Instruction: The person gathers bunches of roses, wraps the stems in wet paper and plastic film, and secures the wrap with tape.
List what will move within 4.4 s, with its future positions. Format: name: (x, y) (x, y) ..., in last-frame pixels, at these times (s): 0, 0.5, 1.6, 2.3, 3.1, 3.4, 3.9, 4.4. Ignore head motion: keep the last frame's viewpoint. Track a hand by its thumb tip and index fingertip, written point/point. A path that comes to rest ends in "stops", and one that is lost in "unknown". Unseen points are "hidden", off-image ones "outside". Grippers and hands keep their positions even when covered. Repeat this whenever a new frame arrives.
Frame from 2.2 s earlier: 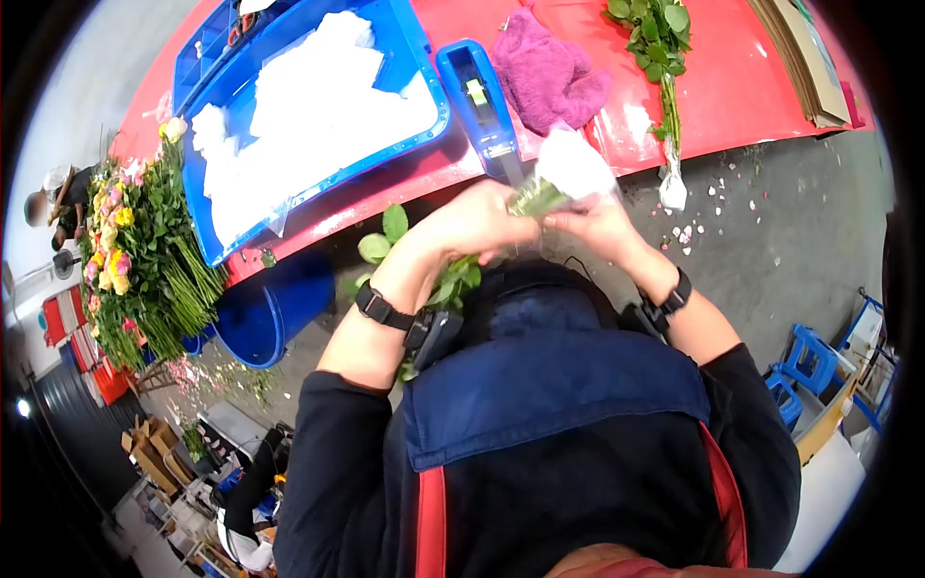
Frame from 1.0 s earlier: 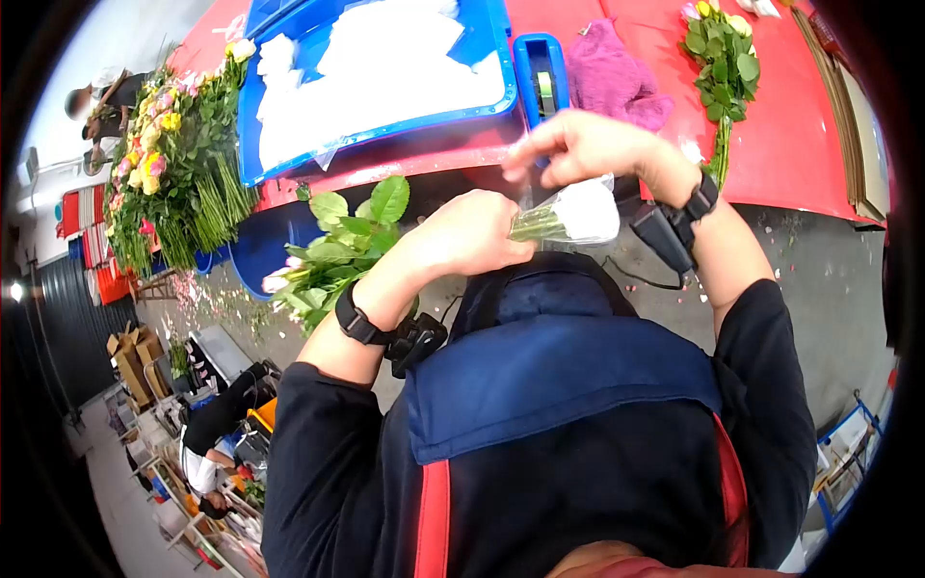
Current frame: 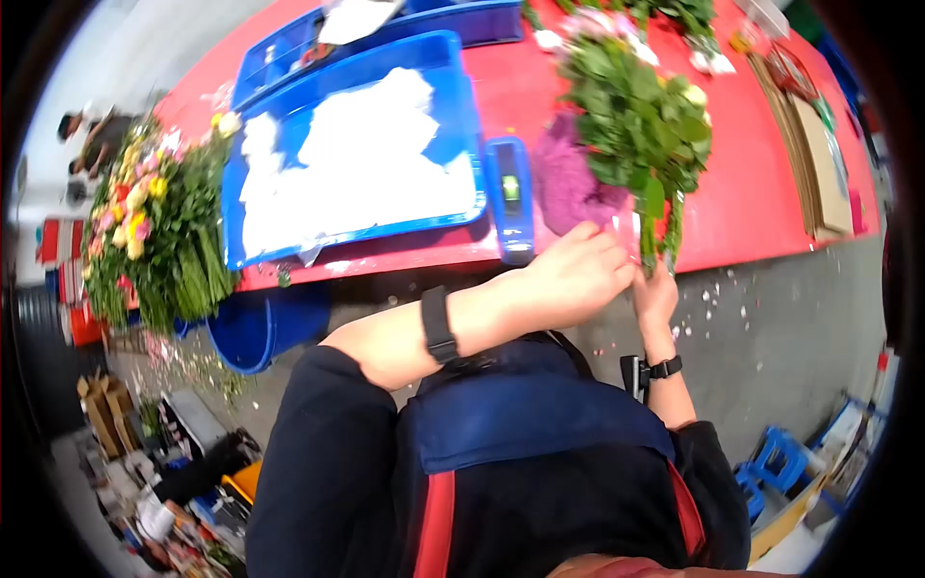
bunch of roses: (629, 130) (635, 150) (602, 134) stops
bunch of roses: hidden hidden (142, 269) (182, 334) (285, 313) (282, 301) (288, 281) (283, 300)
white wet paper sheet: hidden hidden hidden hidden (383, 197) (349, 171) (333, 187) (277, 194)
left hand: (606, 290)/(619, 273) (209, 258)/(210, 259) (150, 294)/(144, 299) (209, 350)/(216, 335) (321, 253)/(315, 263) (310, 230)/(309, 232) (313, 208)/(315, 212) (310, 224)/(316, 231)
right hand: (640, 266)/(649, 260) (625, 233)/(643, 232) (285, 222)/(277, 213) (242, 319)/(247, 306) (369, 204)/(379, 196) (357, 140)/(361, 149) (336, 180)/(335, 173) (284, 206)/(265, 189)

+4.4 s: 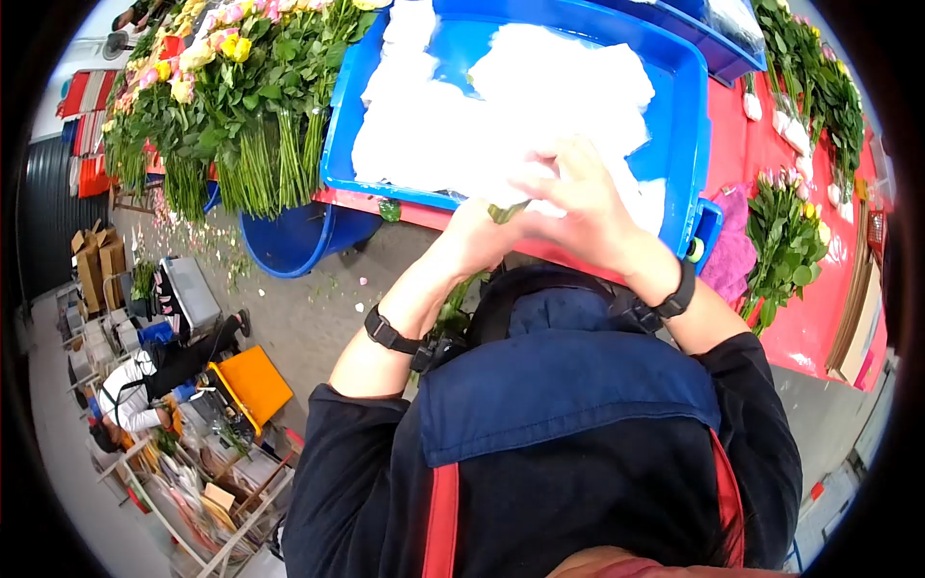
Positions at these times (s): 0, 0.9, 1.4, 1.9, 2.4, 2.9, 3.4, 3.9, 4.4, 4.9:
bunch of roses: (460, 296) (468, 282) (413, 277) (412, 240) (425, 236) (424, 249) (451, 238) (450, 234) (436, 233) (368, 251)
white wet paper sheet: (538, 176) (487, 177) (418, 142) (401, 140) (427, 97) (439, 120) (493, 110) (495, 97) (481, 90) (378, 103)
white wet paper sheet: hidden hidden (499, 94) (475, 141) (564, 107) (494, 129) (508, 104) (502, 92) (488, 85) (380, 98)
left hand: (536, 217)/(530, 222) (457, 187)/(480, 202) (391, 156)/(427, 172) (442, 165)/(427, 143) (447, 132)/(446, 131) (467, 149)/(462, 161) (483, 112)/(504, 137) (468, 109)/(495, 128) (471, 117)/(486, 127) (384, 123)/(399, 124)
right hand: (536, 196)/(527, 163) (458, 187)/(452, 187) (477, 110)/(488, 107) (497, 138)/(490, 141) (598, 96)/(579, 85) (480, 130)/(473, 94) (490, 126)/(478, 87) (472, 102)/(459, 85) (467, 102)/(454, 121) (487, 194)/(497, 189)

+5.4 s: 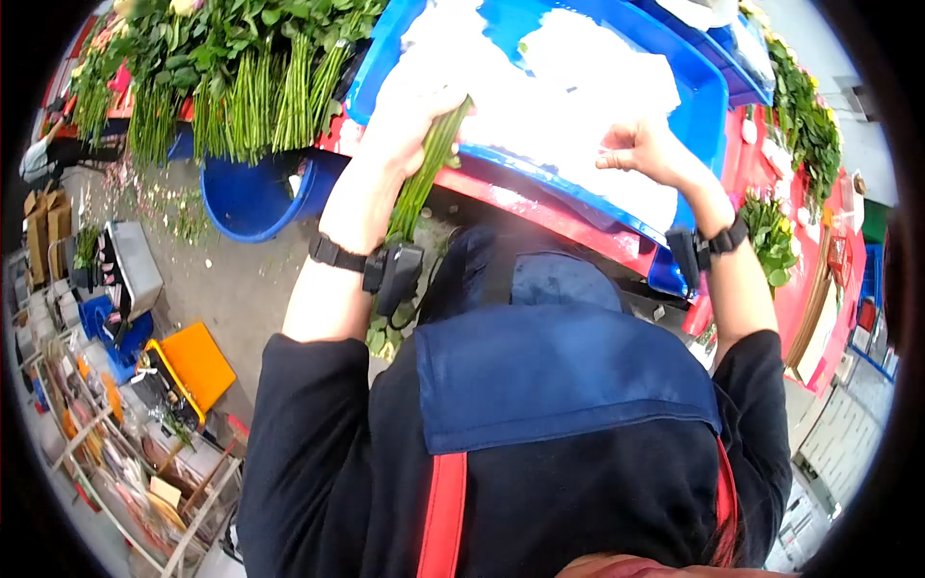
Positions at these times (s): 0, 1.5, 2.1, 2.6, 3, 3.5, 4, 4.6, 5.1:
bunch of roses: (408, 214) (458, 280) (442, 299) (303, 315) (348, 263) (428, 288) (667, 364) (708, 397) (748, 420)
white wet paper sheet: (455, 65) (568, 155) (538, 156) (489, 143) (416, 75) (537, 82) (669, 230) (708, 327) (711, 363)
white wet paper sheet: (460, 61) (571, 151) (541, 151) (491, 138) (418, 69) (541, 78) (672, 228) (710, 327) (713, 363)
clear plastic sleeve: (585, 144) (588, 184) (549, 175) (490, 157) (411, 90) (517, 135) (657, 242) (705, 330) (707, 364)
left hand: (463, 92)/(465, 80) (549, 179)/(555, 182) (520, 184)/(523, 192) (480, 188)/(470, 172) (418, 96)/(418, 80) (496, 165)/(502, 165) (652, 271)/(635, 263) (681, 353)/(669, 345) (691, 385)/(681, 377)
right hand: (599, 164)/(606, 157) (576, 177)/(574, 174) (532, 174)/(523, 153) (498, 149)/(496, 144) (400, 237)/(386, 200) (509, 228)/(505, 223) (629, 300)/(620, 294) (685, 362)/(683, 358) (682, 332)/(691, 321)

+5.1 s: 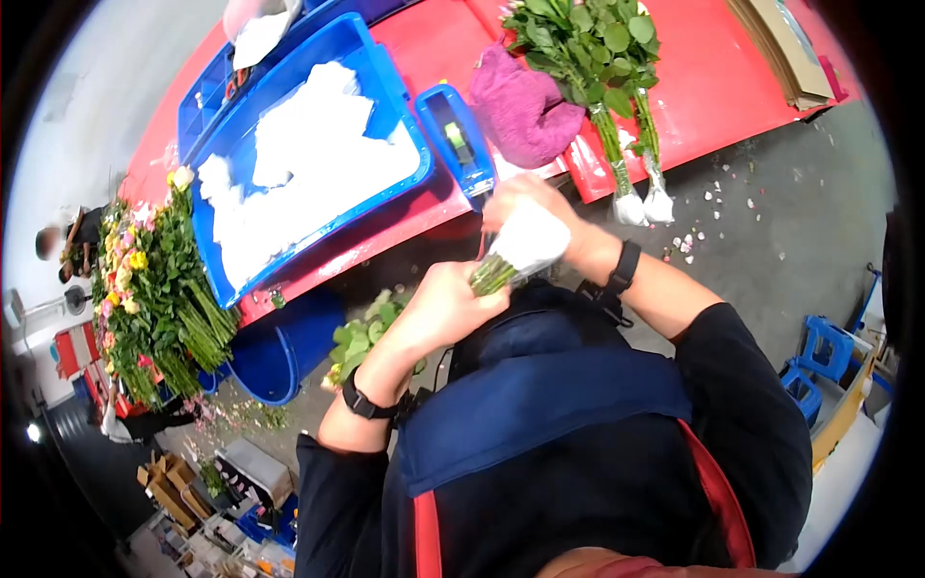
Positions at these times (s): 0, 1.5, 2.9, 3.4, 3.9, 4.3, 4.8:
bunch of roses: (383, 329) (342, 238) (560, 21) stops
bunch of roses: hidden hidden (165, 314) (140, 353) (191, 385) (260, 370) (247, 349)
left hand: (507, 291)/(494, 291) (549, 229)/(538, 223) (186, 324)/(180, 334) (155, 348)/(167, 348) (236, 387)/(233, 374) (265, 311)/(266, 321) (233, 279)/(237, 283)
right hand: (496, 233)/(488, 216) (578, 240)/(570, 200) (395, 190)/(384, 169) (220, 324)/(211, 308) (247, 341)/(243, 329) (241, 257)/(241, 250) (228, 230)/(233, 228)

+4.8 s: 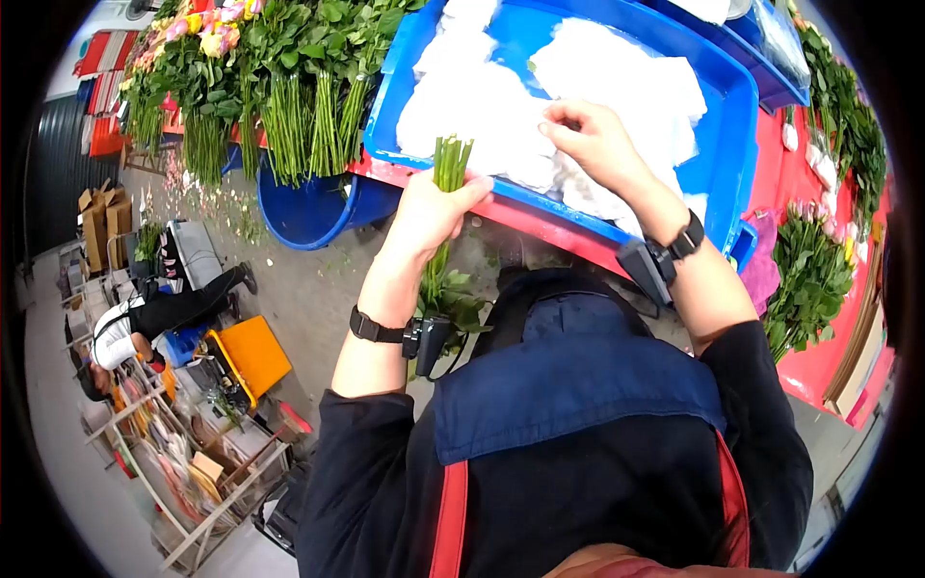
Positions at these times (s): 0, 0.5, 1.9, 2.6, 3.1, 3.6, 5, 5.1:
bunch of roses: (438, 282) (484, 252) (533, 277) (558, 272) (547, 266) (485, 232) (371, 246) (420, 237)
white wet paper sheet: (571, 162) (618, 137) (652, 193) (620, 180) (616, 156) (569, 149) (513, 145) (513, 132)
clear plastic sleeve: hidden hidden hidden hidden hidden (648, 187) (527, 180) (521, 165)
left hand: (489, 183)/(485, 189) (522, 159)/(517, 152) (627, 223)/(605, 230) (595, 175)/(611, 205) (598, 184)/(604, 203) (563, 158)/(553, 172) (530, 163)/(516, 155) (507, 138)/(498, 121)
right hand: (544, 129)/(541, 128) (642, 120)/(630, 116) (645, 216)/(656, 183) (605, 195)/(592, 173) (590, 163)/(575, 158) (652, 182)/(654, 175) (530, 203)/(530, 203) (530, 195)/(525, 189)

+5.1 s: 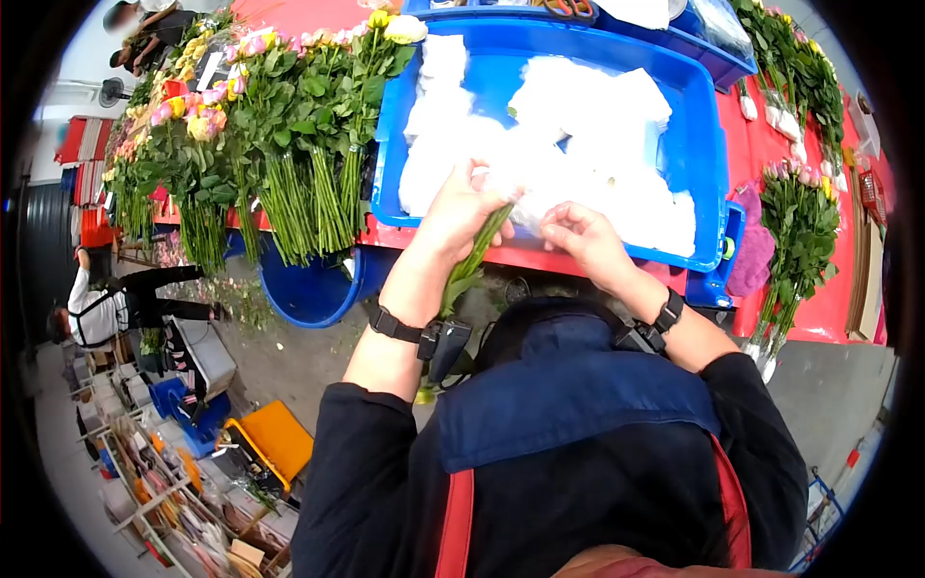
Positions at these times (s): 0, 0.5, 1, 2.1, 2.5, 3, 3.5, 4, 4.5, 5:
bunch of roses: (455, 289) (472, 308) (544, 343) (683, 400) (606, 359) (588, 392) (612, 384) (837, 252) (816, 263) (815, 262)
white wet paper sheet: (520, 176) (532, 163) (642, 229) (769, 350) (743, 299) (727, 370) (736, 328) hidden hidden hidden
clear plastic sleeve: (532, 205) (522, 196) (624, 250) (759, 351) (735, 304) (718, 372) (729, 330) hidden hidden hidden
left hand: (518, 183)/(503, 169) (521, 226)/(524, 226) (633, 282)/(625, 266) (744, 380)/(733, 381) (713, 328)/(700, 320) (692, 393)/(679, 382) (699, 350)/(692, 341) (810, 395)/(824, 389) (643, 283)/(642, 264) (284, 187)/(264, 189)
right hand: (544, 230)/(538, 226) (485, 271)/(485, 273) (626, 281)/(624, 283) (746, 328)/(756, 312) (711, 349)/(706, 350) (728, 356)/(710, 334) (723, 372)/(712, 371) (791, 376)/(797, 370) (774, 337)/(775, 337) (808, 318)/(818, 309)

